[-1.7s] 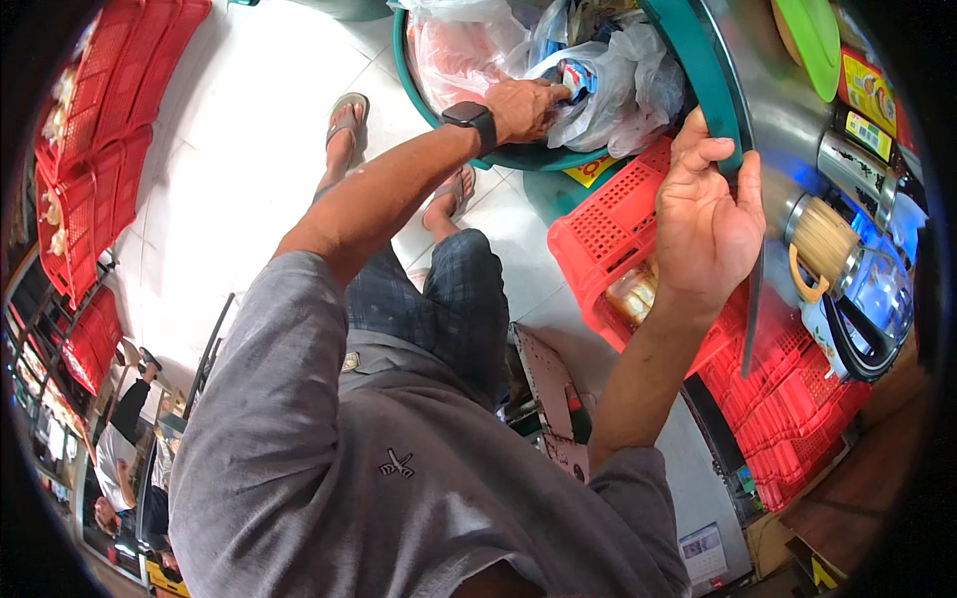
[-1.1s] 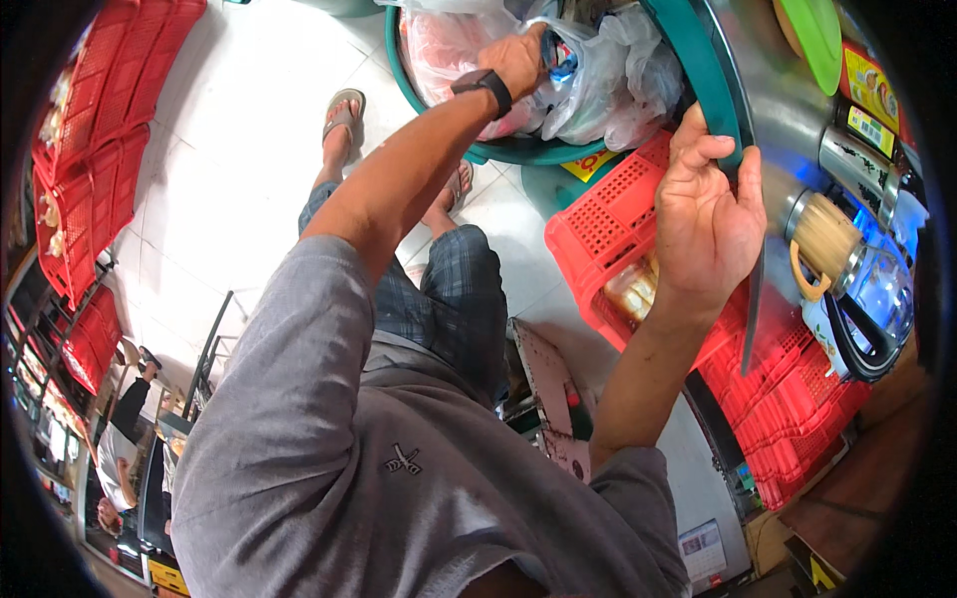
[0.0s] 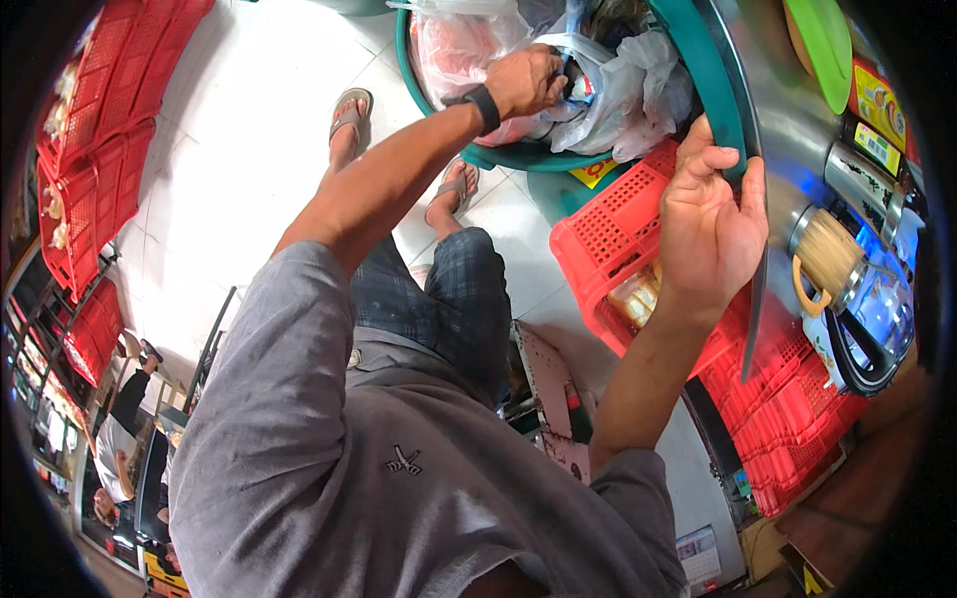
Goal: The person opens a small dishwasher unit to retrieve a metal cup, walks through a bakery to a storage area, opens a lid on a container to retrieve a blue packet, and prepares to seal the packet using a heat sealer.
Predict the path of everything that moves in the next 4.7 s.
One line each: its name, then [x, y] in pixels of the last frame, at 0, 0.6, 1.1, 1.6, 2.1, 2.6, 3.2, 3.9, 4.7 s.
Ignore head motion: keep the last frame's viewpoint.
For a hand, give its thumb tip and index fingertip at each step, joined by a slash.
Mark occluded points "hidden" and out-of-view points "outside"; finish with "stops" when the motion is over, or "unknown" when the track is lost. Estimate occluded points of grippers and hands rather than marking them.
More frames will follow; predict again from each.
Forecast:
round green bin lid: [706, 72] [691, 66] [676, 62] [605, 53] [586, 39] [564, 19] stops
blue Nescafe packet: hidden hidden hidden [414, 62] [402, 119] [417, 144] [423, 162] [431, 152] [363, 176]
blue Nescafe packet: hidden hidden hidden [502, 62] [466, 99] [464, 105] [442, 104] [414, 103] [437, 101]
left hand: [560, 84]/[546, 78] [569, 71]/[559, 40] [610, 40]/[603, 21] [399, 87]/[397, 83] [396, 144]/[384, 126] [427, 96]/[422, 81] [416, 121]/[416, 130] [416, 146]/[424, 135] [340, 157]/[354, 154]
right hand: [760, 161]/[732, 106] [755, 161]/[732, 109] [752, 169]/[729, 114] [704, 176]/[683, 143] [628, 153]/[597, 136] [490, 140]/[484, 136] [429, 101]/[429, 89] [436, 107]/[420, 82] [395, 154]/[412, 115]

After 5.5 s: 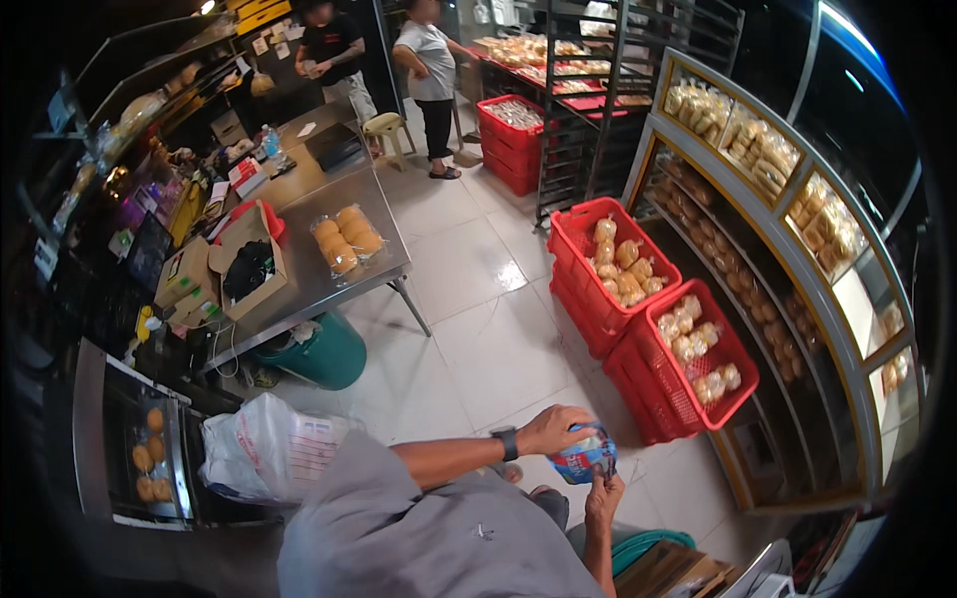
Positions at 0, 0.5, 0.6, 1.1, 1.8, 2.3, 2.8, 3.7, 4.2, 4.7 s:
blue Nescafe packet: [583, 453] [601, 451] [602, 444] [577, 354] [474, 222] [456, 162] [439, 128] [436, 100] [456, 93] [454, 89]
left hand: [588, 435]/[590, 431] [611, 429]/[606, 424] [609, 428]/[604, 425] [574, 340]/[568, 340] [466, 217]/[464, 223] [453, 160]/[451, 162] [436, 128]/[436, 130] [435, 101]/[435, 103] [455, 93]/[456, 95] [451, 90]/[452, 93]
right hand: [599, 467]/[593, 467] [624, 442]/[622, 441] [618, 438]/[615, 440] [582, 351]/[589, 362] [479, 218]/[485, 222] [462, 160]/[460, 161] [442, 123]/[442, 126] [438, 95]/[439, 97] [457, 89]/[459, 91] [455, 88]/[456, 88]

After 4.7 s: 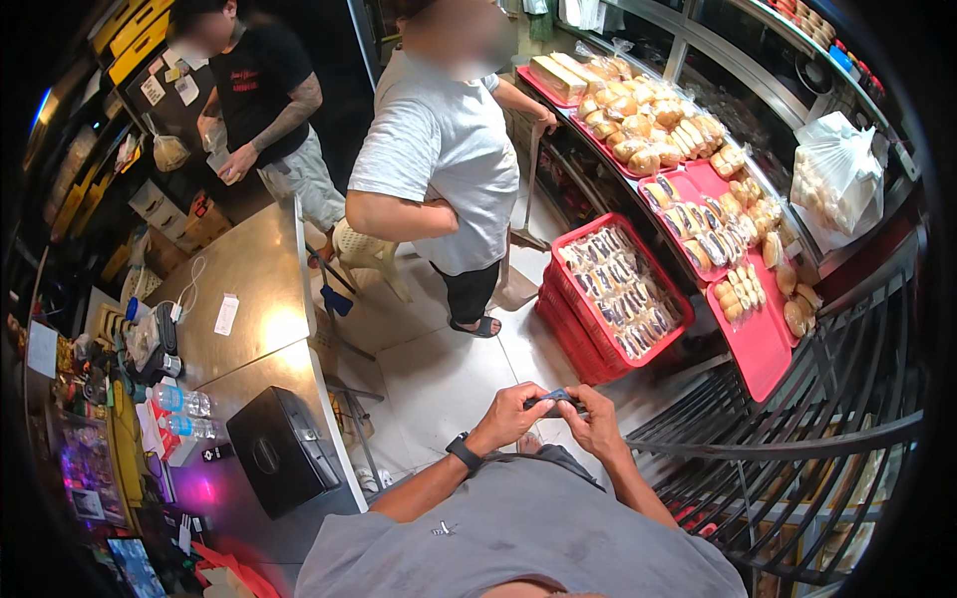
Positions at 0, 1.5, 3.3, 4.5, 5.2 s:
blue Nescafe packet: [556, 399] [546, 416] outside hidden hidden
left hand: [548, 402]/[547, 402] [537, 419]/[539, 415] outside unknown
right hand: [560, 405]/[562, 398] [549, 420]/[552, 413] outside unknown

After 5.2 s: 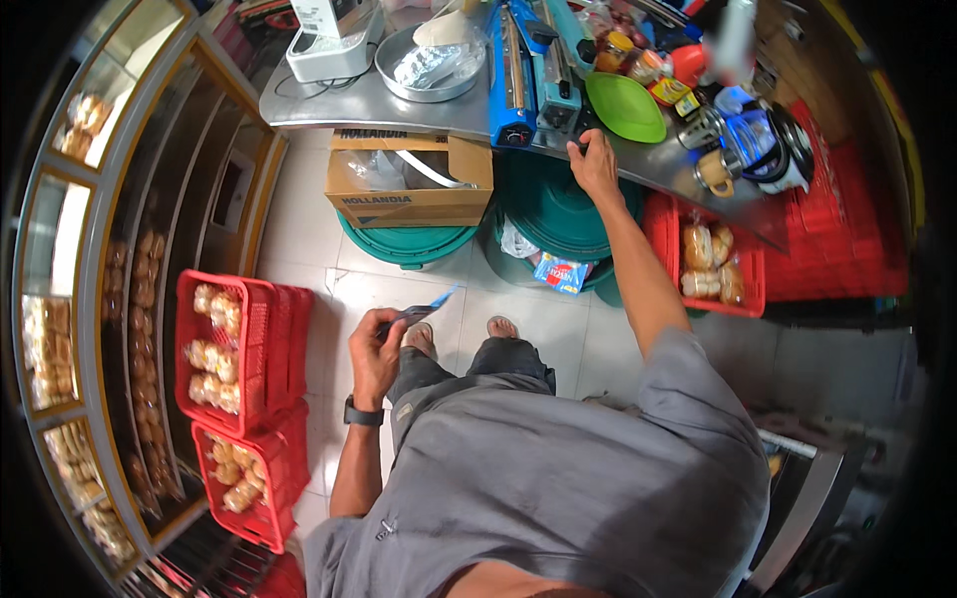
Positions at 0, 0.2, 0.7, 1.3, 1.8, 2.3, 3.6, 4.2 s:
blue Nescafe packet: [422, 311] [437, 305] [505, 288] [562, 208] [587, 186] [590, 169] [772, 194] [747, 155]
black-handled serrated knife: [580, 123] [580, 120] [599, 175] [583, 247] [614, 201] [669, 189] [639, 150] [639, 150]
left hand: [402, 322]/[398, 318] [427, 337]/[426, 336] [486, 296]/[483, 294] [543, 223]/[540, 217] [579, 204]/[580, 194] [580, 179]/[574, 175] [759, 183]/[750, 174] [670, 207]/[664, 203]
right hand: [570, 145]/[584, 138] [569, 138]/[584, 125] [594, 225]/[609, 208] [611, 314]/[620, 310] [639, 257]/[644, 254] [683, 230]/[686, 228] [765, 206]/[754, 183] [746, 163]/[745, 171]

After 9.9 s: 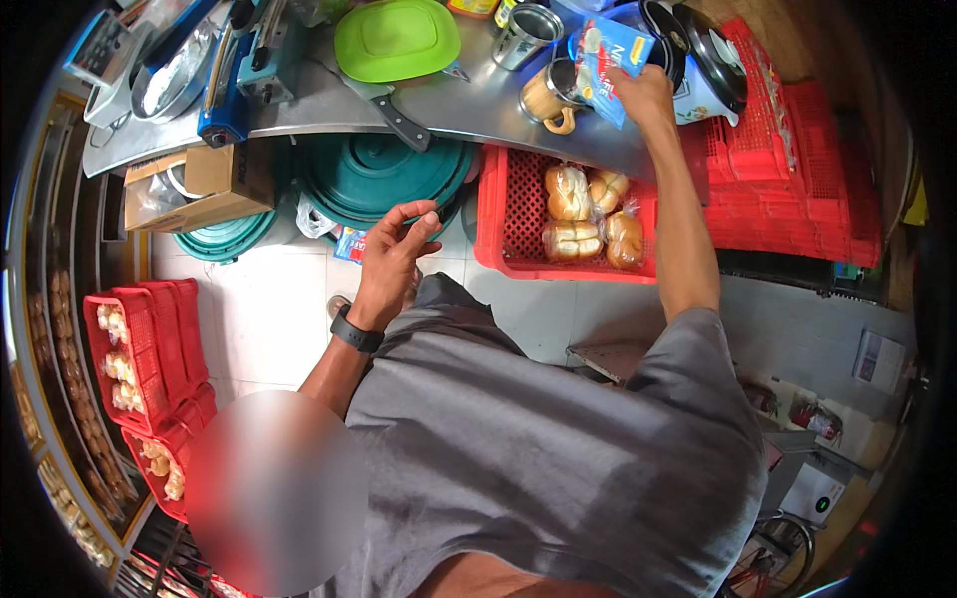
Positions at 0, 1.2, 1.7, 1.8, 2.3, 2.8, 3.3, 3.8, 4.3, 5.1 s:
blue Nescafe packet: [612, 66] [601, 60] [605, 63] [610, 62] [605, 63] [610, 64] [594, 42] [595, 54] [593, 59] [600, 62]
left hand: [430, 215]/[433, 206] [403, 224]/[406, 214] [405, 224]/[406, 214] [404, 226]/[405, 215] [404, 224]/[405, 214] [412, 216]/[412, 205] [584, 37]/[608, 0] [579, 40]/[580, 15] [586, 42]/[585, 14] [590, 39]/[606, 14]
right hand: [604, 71]/[619, 80] [603, 61]/[613, 71] [605, 64]/[614, 71] [603, 65]/[613, 71] [606, 64]/[615, 70] [606, 67]/[614, 74] [591, 68]/[602, 71] [609, 91]/[647, 67] [603, 101]/[643, 72] [604, 107]/[642, 82]

